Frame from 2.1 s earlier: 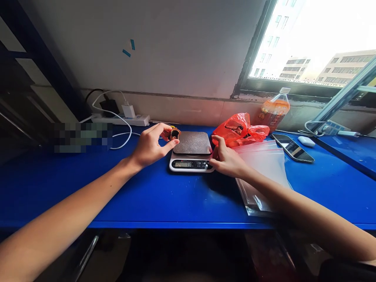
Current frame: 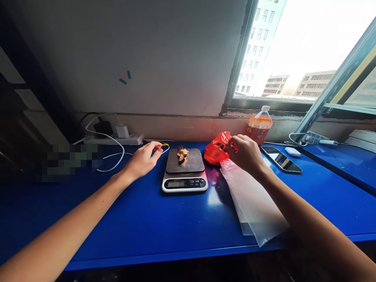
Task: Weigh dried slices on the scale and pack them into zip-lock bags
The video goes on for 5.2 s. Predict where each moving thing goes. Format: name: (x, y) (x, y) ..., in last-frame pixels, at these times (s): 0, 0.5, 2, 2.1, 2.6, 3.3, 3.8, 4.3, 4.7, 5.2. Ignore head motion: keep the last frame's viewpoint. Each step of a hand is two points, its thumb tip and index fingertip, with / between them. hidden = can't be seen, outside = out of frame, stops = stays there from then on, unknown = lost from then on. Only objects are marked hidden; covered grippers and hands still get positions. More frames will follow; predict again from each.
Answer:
brown dried slice: hidden hidden hidden hidden (201, 159) (191, 158) stops
red plastic bag: (219, 149) (225, 147) (225, 148) (224, 148) (233, 149) stops
left hand: (163, 149)/(163, 147) (173, 154)/(174, 147) (160, 150)/(159, 144) (160, 151)/(159, 144) (161, 153)/(161, 146) (163, 155)/(163, 149) (163, 154)/(163, 148) (165, 152)/(167, 147) (171, 155)/(174, 153) (179, 144)/(182, 145)
right hand: (229, 145)/(229, 149) (238, 151)/(236, 149) (228, 151)/(225, 149) (230, 151)/(226, 150) (208, 162)/(205, 161) (200, 169)/(192, 162) (238, 144)/(233, 143) (234, 143)/(233, 146) (210, 173)/(213, 176) (208, 182)/(211, 185)

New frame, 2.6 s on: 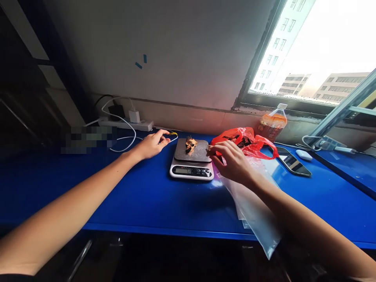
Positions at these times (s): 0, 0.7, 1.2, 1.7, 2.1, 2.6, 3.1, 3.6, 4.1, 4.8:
brown dried slice: (209, 150) (198, 148) stops
small dark dried slice: hidden hidden hidden hidden hidden hidden hidden (186, 136) (173, 132) (166, 143)
left hand: (169, 140)/(170, 134) (171, 142)/(172, 137) (171, 142)/(172, 136) (174, 140)/(176, 135) (180, 143)/(182, 142) (188, 134)/(190, 135) (188, 135)/(184, 138) (190, 136)/(188, 138) (174, 128)/(170, 129) (167, 142)/(169, 139)
right hand: (216, 154)/(213, 152) (207, 159)/(199, 153) (247, 140)/(241, 139) (244, 139)/(242, 141) (217, 164)/(218, 168) (213, 173)/(216, 176) (211, 169)/(213, 172) (211, 169)/(214, 172) (210, 169)/(214, 173) (213, 169)/(217, 173)

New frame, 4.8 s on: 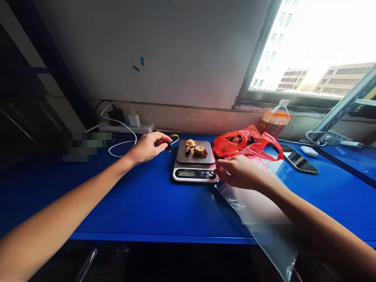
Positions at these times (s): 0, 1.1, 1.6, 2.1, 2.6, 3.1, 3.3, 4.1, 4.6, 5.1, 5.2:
brown dried slice: (201, 151) (201, 151) (201, 151) (201, 154) (262, 124) (251, 137) (250, 140) hidden hidden hidden hidden
small dark dried slice: (168, 146) (203, 171) (184, 147) (182, 147) (186, 151) stops
left hand: (169, 144)/(171, 142) (195, 172)/(203, 164) (182, 152)/(183, 146) (179, 147)/(177, 147) (185, 151)/(185, 150) (182, 151)/(183, 149) stops
right hand: (218, 170)/(221, 173) (205, 179)/(206, 170) (216, 164)/(216, 169) (201, 165)/(197, 162) (268, 129)/(261, 123) (256, 136)/(250, 136) (253, 140)/(249, 140) (246, 145)/(242, 146) (249, 139)/(243, 137) (255, 138)/(249, 134) (255, 138)/(248, 134)

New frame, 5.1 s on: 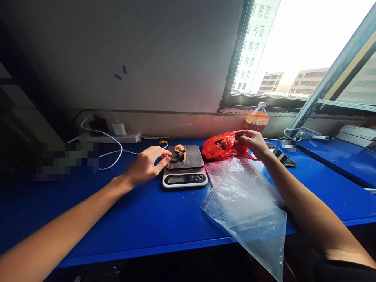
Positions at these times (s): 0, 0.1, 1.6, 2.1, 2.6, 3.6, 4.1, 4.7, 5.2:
red plastic bag: (225, 146) (225, 146) (225, 145) (225, 144) (225, 142) (227, 142) (228, 144) (228, 146) (243, 140)
left hand: (169, 159)/(170, 158) (169, 159)/(170, 158) (167, 158)/(168, 158) (166, 157)/(167, 157) (165, 157)/(167, 157) (167, 159)/(169, 159) (165, 159)/(168, 158) (206, 164)/(209, 164) (238, 139)/(236, 134)
right hand: (240, 139)/(234, 137) (240, 140)/(234, 137) (225, 145)/(226, 147) unknown

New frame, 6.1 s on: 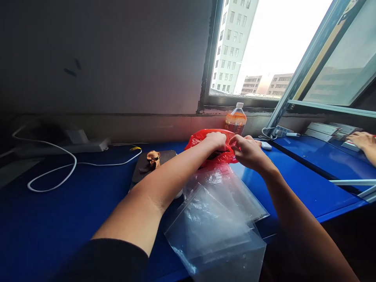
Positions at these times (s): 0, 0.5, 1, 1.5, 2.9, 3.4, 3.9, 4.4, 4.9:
tan wedge-shaped dried slice: hidden hidden hidden hidden hidden (224, 139) (206, 142) (162, 167) (167, 171)
left hand: (228, 147)/(225, 143) (228, 152)/(227, 146) (218, 140)/(223, 138) (205, 139)/(209, 139) (240, 150)/(238, 145) (220, 142)/(224, 143) (204, 145)/(204, 145) (157, 172)/(159, 172) (154, 190)/(162, 187)
right hand: (235, 149)/(229, 147) (236, 149)/(233, 137) (239, 153)/(227, 144) (244, 163)/(228, 161) (249, 159)/(230, 155) (244, 155)/(227, 149) (224, 147)/(223, 139) (212, 152)/(206, 153) (210, 158)/(206, 158)

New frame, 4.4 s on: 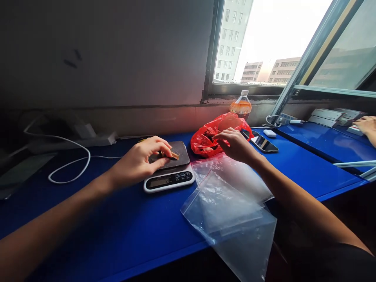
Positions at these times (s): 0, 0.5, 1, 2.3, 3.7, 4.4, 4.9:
red plastic bag: (217, 136) (217, 136) (217, 136) (216, 135) (216, 129) (212, 129) (211, 130)
clear zip-lock bags: (231, 210) (231, 210) (236, 221) (234, 189) (216, 169) stops
left hand: (169, 159)/(171, 160) (168, 176)/(175, 173) (204, 247)/(207, 249) (220, 214)/(221, 215) (185, 138)/(187, 143) (186, 137)/(190, 145) (181, 135)/(189, 144)
right hand: (219, 140)/(213, 141) (217, 146)/(213, 146) (220, 143)/(216, 142) (214, 147)/(209, 154) (205, 143)/(204, 143) (204, 143)/(205, 145) (206, 148)/(204, 146)

